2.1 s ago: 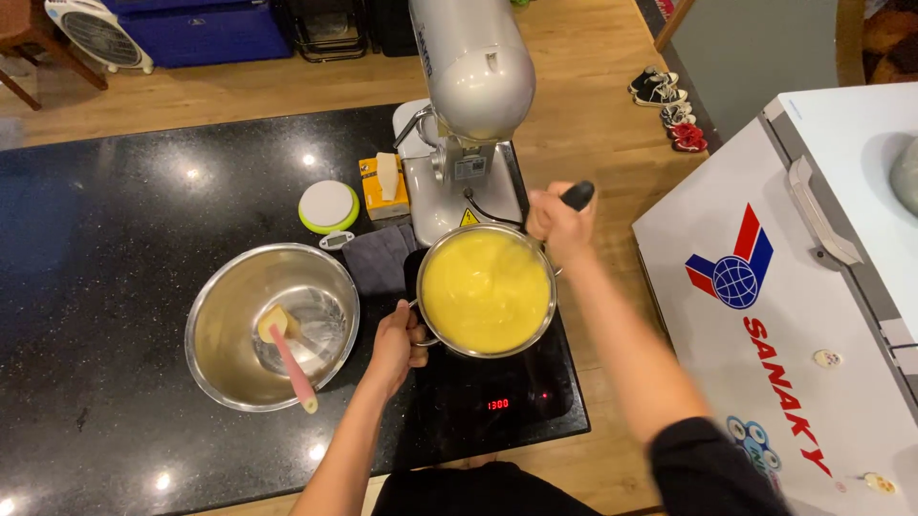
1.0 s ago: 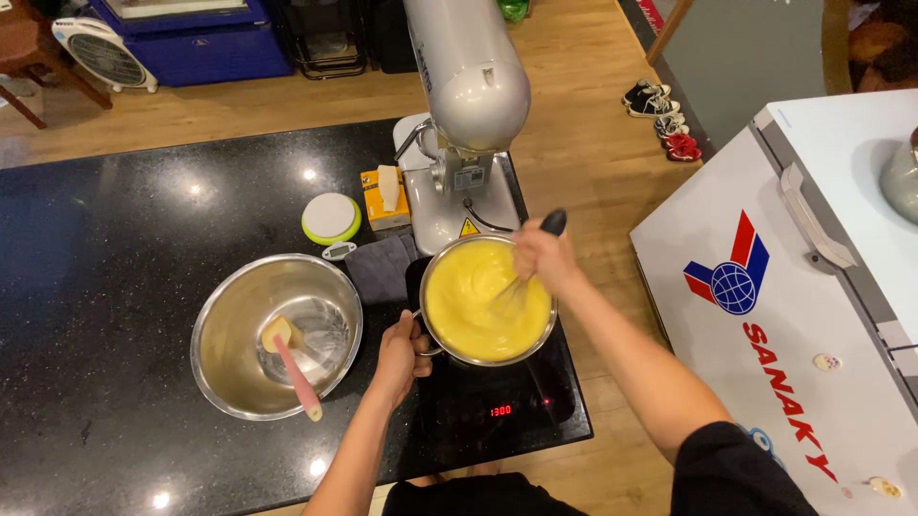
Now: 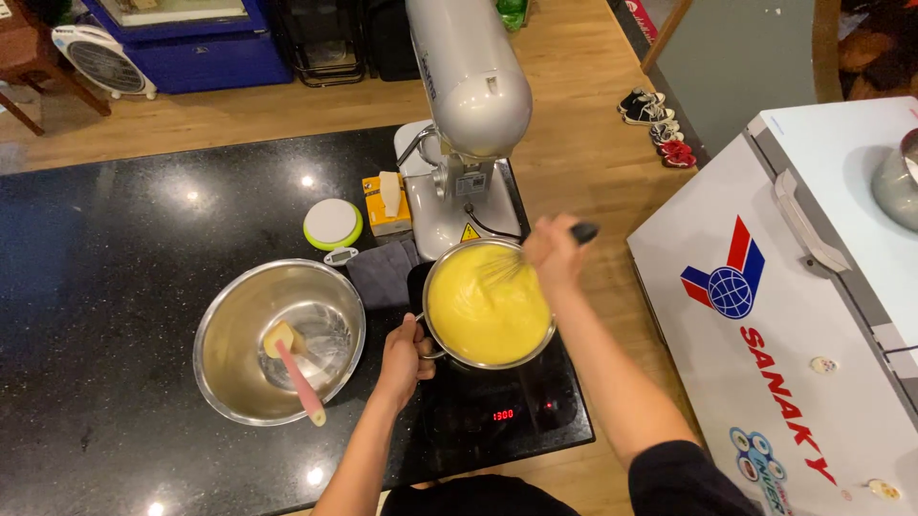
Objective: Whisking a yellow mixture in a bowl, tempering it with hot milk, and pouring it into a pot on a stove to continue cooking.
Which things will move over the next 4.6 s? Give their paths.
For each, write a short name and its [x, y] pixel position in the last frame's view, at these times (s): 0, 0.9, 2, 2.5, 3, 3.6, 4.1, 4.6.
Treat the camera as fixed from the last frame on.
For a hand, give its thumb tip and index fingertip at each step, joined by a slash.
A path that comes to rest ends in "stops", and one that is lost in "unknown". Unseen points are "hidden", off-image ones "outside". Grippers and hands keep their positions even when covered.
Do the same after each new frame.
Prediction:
wire whisk with black handle: [531, 255] [536, 247] [522, 264] [545, 266] [523, 273] [528, 266] [543, 271] [521, 277]
right hand: [541, 221]/[558, 246] [525, 215]/[547, 235] [528, 231]/[546, 257] [526, 229]/[551, 245] [521, 243]/[544, 261] [535, 228]/[553, 247] [524, 230]/[545, 249] [524, 242]/[543, 259]

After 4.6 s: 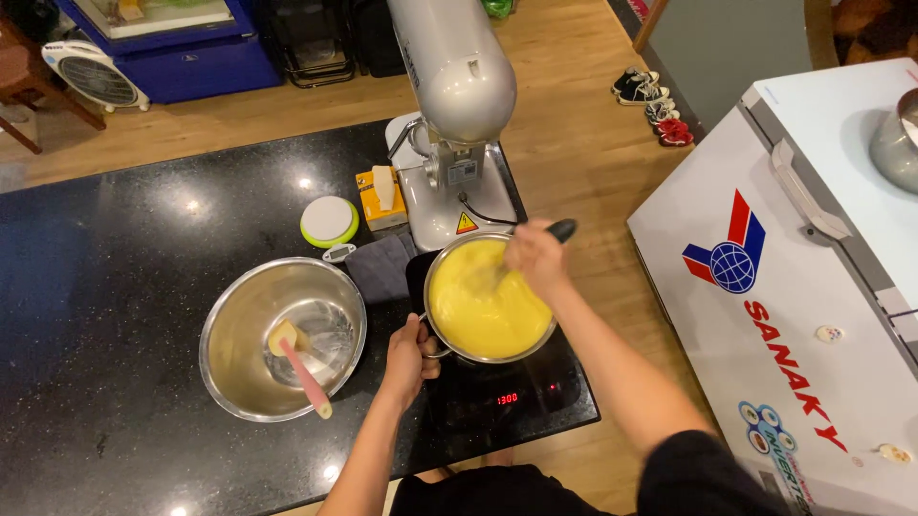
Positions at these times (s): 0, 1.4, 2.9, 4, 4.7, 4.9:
wire whisk with black handle: [516, 262] [517, 261] [544, 244] [522, 282] [516, 276] [536, 249]
left hand: [413, 315]/[418, 338] [416, 318]/[424, 340] [396, 272]/[417, 280] [407, 288]/[407, 312] [406, 301]/[413, 327] [410, 304]/[415, 330]
right hand: [517, 227]/[537, 244] [520, 230]/[541, 250] [537, 209]/[559, 229] [510, 246]/[537, 258] [514, 244]/[539, 266] [523, 213]/[544, 230]

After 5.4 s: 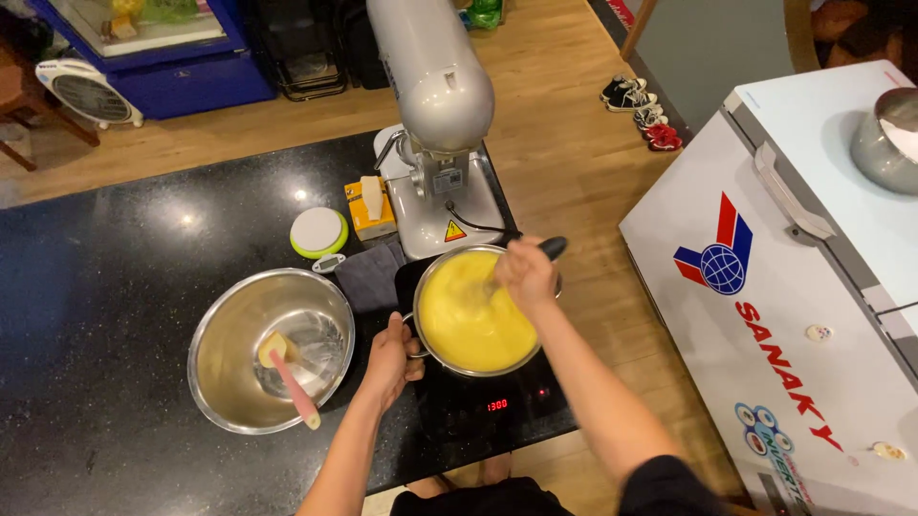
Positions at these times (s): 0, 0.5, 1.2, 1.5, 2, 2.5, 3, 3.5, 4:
wire whisk with black handle: [505, 274] [516, 272] [521, 281] [514, 293] [530, 263] [514, 293] [521, 274] [526, 287] [528, 261]
right hand: [513, 244]/[531, 263] [500, 238]/[525, 247] [508, 244]/[531, 256] [504, 253]/[527, 267] [526, 224]/[551, 245] [507, 257]/[532, 268] [539, 240]/[556, 258] [513, 257]/[539, 266] [529, 231]/[552, 252]

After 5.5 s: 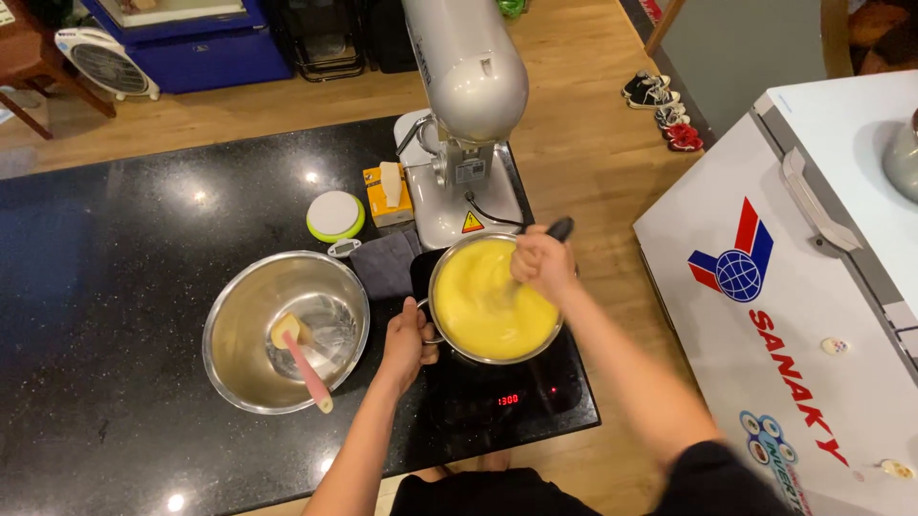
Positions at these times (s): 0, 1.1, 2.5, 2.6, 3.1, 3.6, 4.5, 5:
wire whisk with black handle: [524, 272] [547, 246] [542, 248] [531, 273] [549, 241] [532, 271] [534, 258] [536, 272]
right hand: [517, 240]/[546, 257] [535, 206]/[557, 214] [549, 213]/[571, 232] [527, 240]/[553, 255] [549, 197]/[574, 216] [527, 238]/[551, 254] [548, 223]/[561, 246] [531, 230]/[548, 238]

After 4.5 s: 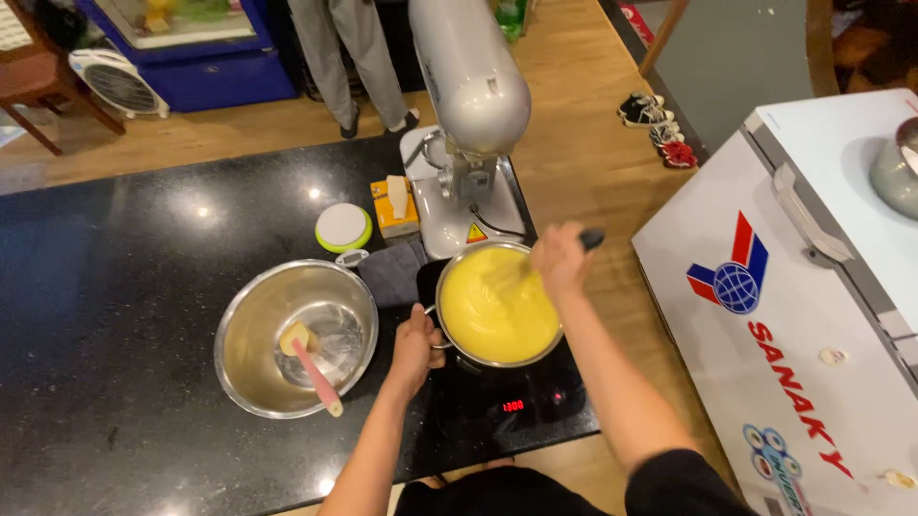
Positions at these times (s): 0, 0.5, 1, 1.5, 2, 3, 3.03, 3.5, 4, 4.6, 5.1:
wire whisk with black handle: [539, 262] [542, 276] [554, 244] [545, 271] [558, 236] [552, 278] [557, 270] [558, 259] [559, 251] [557, 271] [533, 268]
two-handled steel pot of yellow custard: [501, 304] [496, 307] [496, 298] [506, 285] [511, 293] [507, 301] stops
left hand: [418, 304]/[426, 329] [418, 302]/[423, 330] [424, 316]/[434, 340] [446, 336]/[456, 363] [450, 337]/[460, 365] [434, 336]/[442, 367] stops
right hand: [553, 228]/[566, 250] [536, 236]/[553, 243] [564, 209]/[585, 227] [535, 242]/[565, 250] [551, 203]/[581, 226] [536, 252]/[568, 256] [534, 241]/[568, 249] [539, 225]/[571, 245] [559, 216]/[584, 243] [541, 235]/[568, 248] [538, 240]/[560, 253]

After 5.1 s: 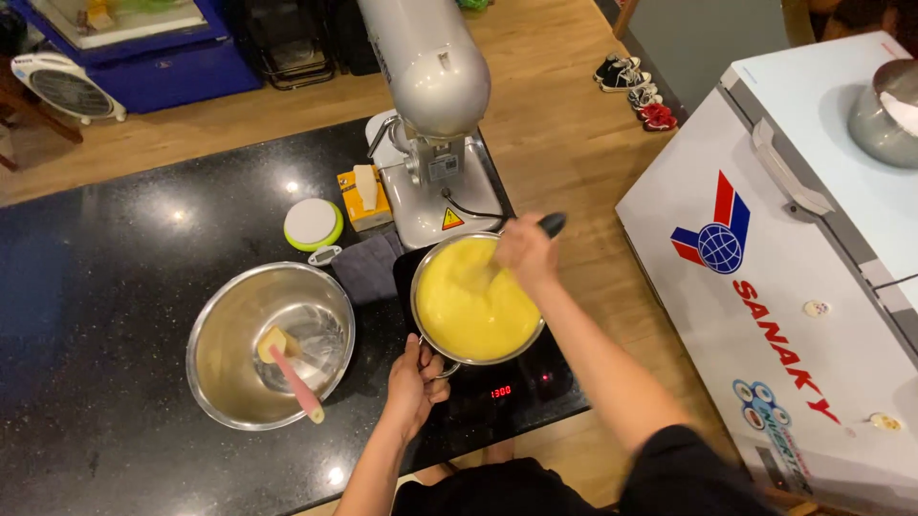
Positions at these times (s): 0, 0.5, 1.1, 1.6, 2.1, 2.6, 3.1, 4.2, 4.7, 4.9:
wire whisk with black handle: [505, 255] [524, 255] [502, 261] [522, 269] [505, 247] [513, 262] [506, 238] [517, 229] [501, 243] [517, 245]
left hand: [412, 333]/[423, 364] [410, 335]/[418, 367] [431, 353]/[443, 367] [378, 324]/[387, 337] [381, 273]/[395, 276] [389, 294]/[403, 316] [396, 302]/[402, 327] [401, 309]/[402, 339] stops
right hand: [508, 225]/[531, 237] [496, 217]/[517, 228] [493, 220]/[513, 253] [497, 229]/[534, 254] [499, 218]/[515, 248] [491, 242]/[512, 253] [495, 204]/[513, 234] [486, 192]/[526, 214] [495, 210]/[517, 237] [480, 219]/[505, 235]

